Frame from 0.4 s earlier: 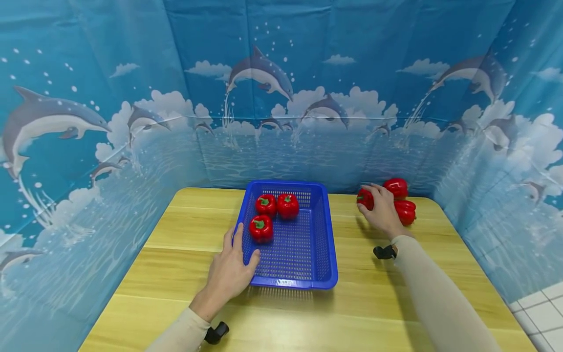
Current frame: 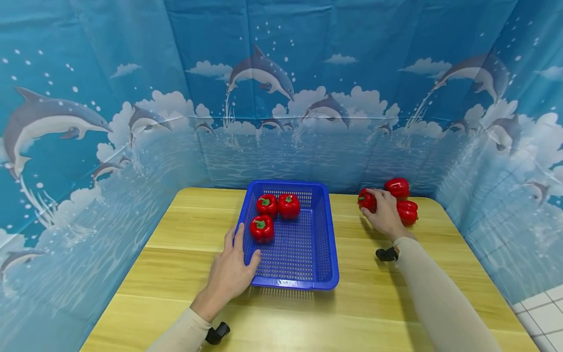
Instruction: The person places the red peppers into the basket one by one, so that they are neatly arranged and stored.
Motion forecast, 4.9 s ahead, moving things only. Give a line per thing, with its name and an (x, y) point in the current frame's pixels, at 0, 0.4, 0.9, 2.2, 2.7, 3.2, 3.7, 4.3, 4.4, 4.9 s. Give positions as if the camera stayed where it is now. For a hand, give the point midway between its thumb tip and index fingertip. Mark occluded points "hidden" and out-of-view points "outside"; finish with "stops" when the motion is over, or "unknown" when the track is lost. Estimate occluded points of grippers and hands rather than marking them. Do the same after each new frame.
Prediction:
red bell pepper: (368, 200) (367, 203) (363, 207) (356, 206) (353, 200) (346, 196) (333, 192) (314, 197) (311, 198) (299, 202)
right hand: (373, 199) (374, 201) (370, 205) (362, 199) (358, 194) (353, 192) (339, 188) (321, 196) (318, 196) (303, 198)

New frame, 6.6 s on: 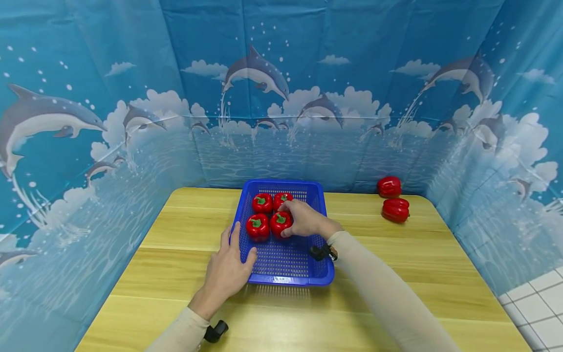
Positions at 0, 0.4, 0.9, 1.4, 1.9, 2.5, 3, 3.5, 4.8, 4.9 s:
right hand: (289, 223) (288, 225) (288, 218) (296, 209) (309, 205) (331, 199) (350, 200) (375, 200) (403, 203) (403, 204)

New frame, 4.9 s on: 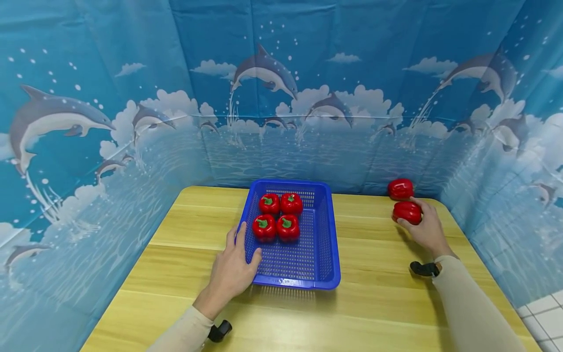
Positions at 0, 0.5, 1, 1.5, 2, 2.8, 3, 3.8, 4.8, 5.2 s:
red bell pepper: (406, 213) (407, 214) (406, 212) (400, 204) (389, 198) (364, 196) (360, 196) (335, 204) (308, 210) (298, 215)
right hand: (414, 207) (417, 208) (416, 208) (410, 202) (397, 195) (373, 191) (368, 192) (341, 198) (311, 207) (300, 211)

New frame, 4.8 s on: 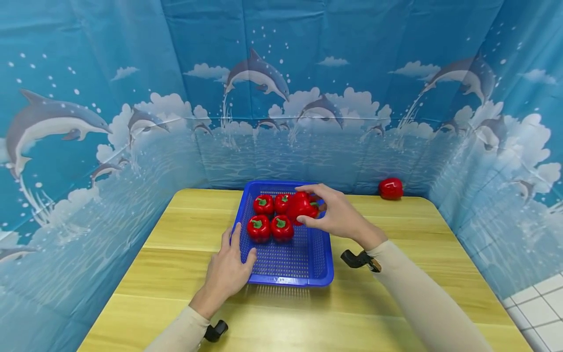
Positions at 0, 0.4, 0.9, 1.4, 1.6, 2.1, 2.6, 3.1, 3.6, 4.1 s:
red bell pepper: (302, 208) (292, 214) (280, 221) (267, 233) (263, 238) (258, 248) stops
right hand: (305, 205) (294, 210) (282, 217) (269, 232) (265, 238) (260, 250) (260, 250) (265, 249) (270, 243) (278, 238)

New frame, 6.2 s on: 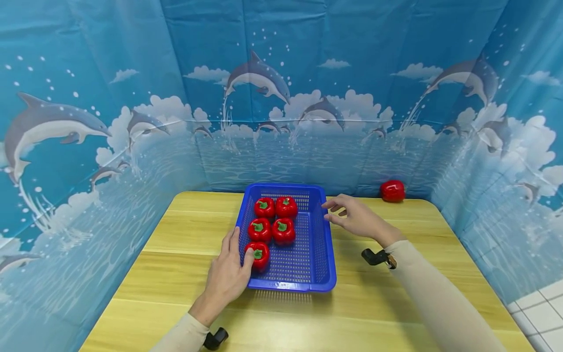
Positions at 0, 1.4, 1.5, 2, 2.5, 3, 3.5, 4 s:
red bell pepper: (392, 191) (392, 190) (391, 190) (391, 194) (381, 204) (363, 204) (322, 214) (292, 239)
right hand: (333, 212) (403, 186) (401, 187) (399, 192) (391, 203) (369, 201) (329, 213) (296, 239)

